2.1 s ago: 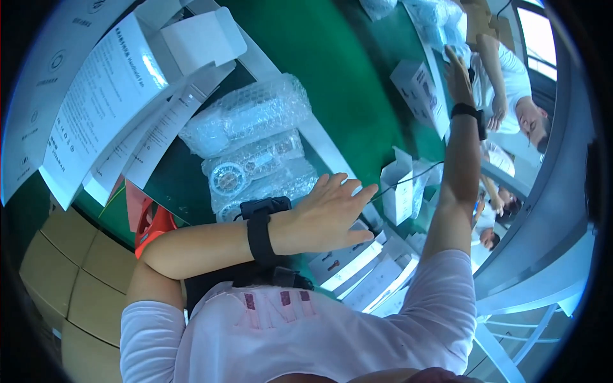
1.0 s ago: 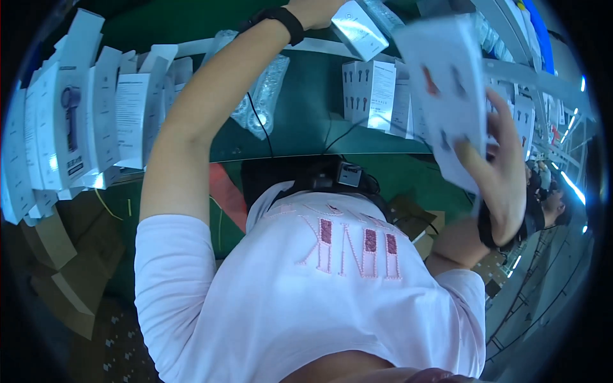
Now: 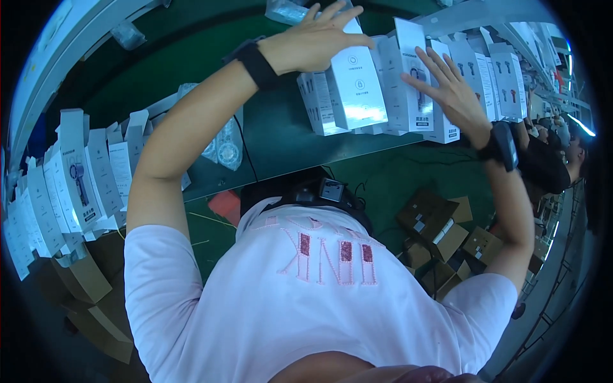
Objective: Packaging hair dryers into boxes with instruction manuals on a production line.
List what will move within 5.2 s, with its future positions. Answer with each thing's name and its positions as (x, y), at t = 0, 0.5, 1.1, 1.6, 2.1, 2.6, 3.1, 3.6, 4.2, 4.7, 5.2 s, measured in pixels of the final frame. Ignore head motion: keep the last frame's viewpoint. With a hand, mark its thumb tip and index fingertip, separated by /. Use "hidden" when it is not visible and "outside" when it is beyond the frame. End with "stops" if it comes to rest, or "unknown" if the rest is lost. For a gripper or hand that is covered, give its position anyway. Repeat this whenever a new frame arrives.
white product box: (354, 81) (458, 112) (460, 97) stops
bubble-wrapped handheld appliance: (286, 11) (286, 11) (279, 20) (273, 7) (183, 25) hidden hidden hidden hidden hidden hidden
white product box: hidden hidden hidden hidden hidden hidden hidden (333, 10) (314, 51) (515, 80) (496, 86)
white product box: hidden hidden (387, 11) (387, 11) (387, 11) (387, 11) (387, 11) (387, 11) (387, 11) (359, 16) (330, 41)
left hand: (330, 50)/(367, 44) (440, 74)/(475, 72) (280, 24)/(284, 16) (289, 50)/(281, 14) (280, 65)/(271, 45) (279, 9)/outside outside (314, 20)/outside (322, 38)/(322, 35) (354, 26)/outside (315, 69)/(290, 11)
right hand: (447, 83)/(406, 74) (480, 125)/(493, 104) (433, 110)/(448, 82) (333, 40)/(343, 1) (292, 55)/(267, 32) (341, 81)/(352, 47) (353, 120)/(362, 87) (345, 93)/(369, 55) (356, 108)/(390, 57) (509, 121)/(530, 111) (418, 151)/(446, 108)

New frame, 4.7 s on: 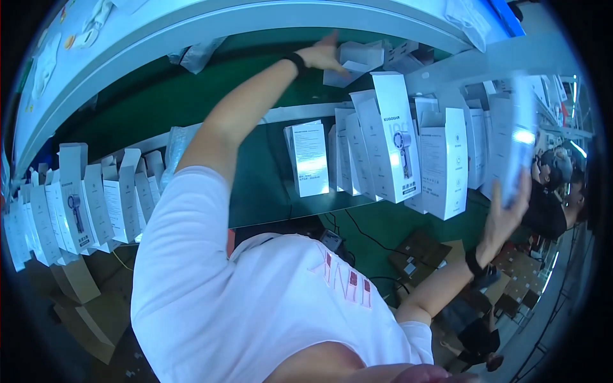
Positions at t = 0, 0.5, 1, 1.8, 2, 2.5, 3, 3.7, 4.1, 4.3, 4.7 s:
white product box: (511, 139) (489, 150) stops
white product box: (352, 63) (300, 110) (262, 191) (237, 182) (253, 171) (253, 171) (253, 171) (256, 204) (246, 246) (246, 250) (218, 241)
bubble-wrapped handheld appliance: (214, 184) (214, 184) (214, 184) (180, 157) (177, 189) (185, 238) (309, 210) (306, 96) (238, 179) (229, 189) (217, 198)
left hand: (345, 76)/(335, 33) (283, 142)/(257, 81) (228, 169)/(259, 173) (271, 178)/(244, 152) (214, 221)/(165, 204) (194, 277)/(194, 223) (233, 217)/(235, 192) (236, 169)/(234, 175) (221, 216)/(232, 217) (216, 220)/(227, 220) (191, 247)/(194, 225)
right hand: (499, 185)/(524, 174) (362, 249)/(394, 215) (260, 148)/(265, 113) (185, 164)/(187, 155) (175, 200)/(170, 192) (172, 294)/(154, 295) (311, 175)/(313, 155) (363, 62)/(354, 49) (226, 155)/(210, 138) (209, 170)/(212, 153) (220, 252)/(214, 243)

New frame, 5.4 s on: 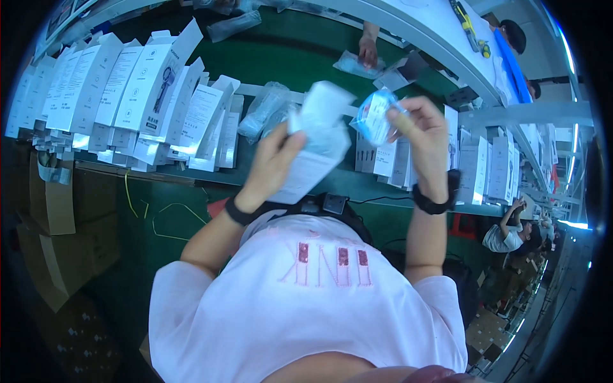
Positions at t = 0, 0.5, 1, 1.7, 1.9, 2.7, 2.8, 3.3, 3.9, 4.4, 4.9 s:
white product box: (311, 153) (370, 183) (358, 184) (349, 185) (352, 183) (359, 61) (366, 66) hidden hidden hidden hidden
white product box: hidden hidden hidden hidden hidden hidden hidden (371, 65) (350, 58) (359, 61) (321, 176)
left hand: (300, 135)/(307, 126) (378, 154)/(384, 148) (364, 144)/(360, 128) (353, 178)/(355, 136) (354, 179)/(360, 141) (374, 77)/(335, 53) (383, 113)/(347, 94) (398, 158)/(363, 136) (362, 64)/(349, 37) (359, 43)/(354, 37) (322, 142)/(338, 157)
right hand: (381, 121)/(381, 115) (389, 185)/(390, 181) (383, 153)/(374, 137) (373, 168)/(358, 150) (368, 180)/(366, 151) (396, 131)/(418, 120) (402, 114)/(407, 117) (392, 115)/(396, 120) (402, 113)/(425, 92) (402, 116)/(427, 91) (394, 114)/(403, 96)

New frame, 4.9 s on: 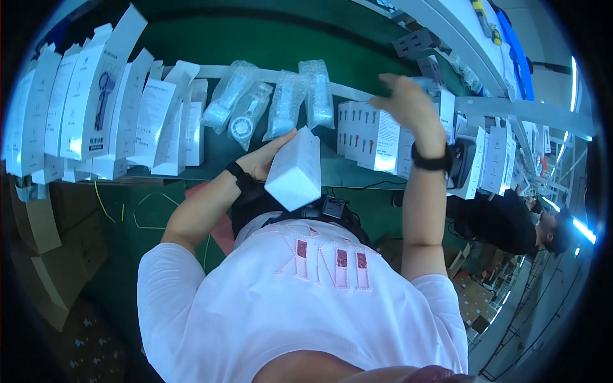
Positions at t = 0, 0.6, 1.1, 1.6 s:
white product box: (295, 170) (256, 185) (251, 173) (238, 148)
white product box: (417, 43) (406, 40) (380, 49) (448, 142)
left hand: (295, 131)/(313, 146) (257, 142)/(286, 154) (236, 125)/(280, 141) (214, 95)/(273, 111)
right hand: (378, 100)/(388, 78) (406, 33)/(433, 43) (385, 36)/(393, 38) (463, 174)/(462, 169)

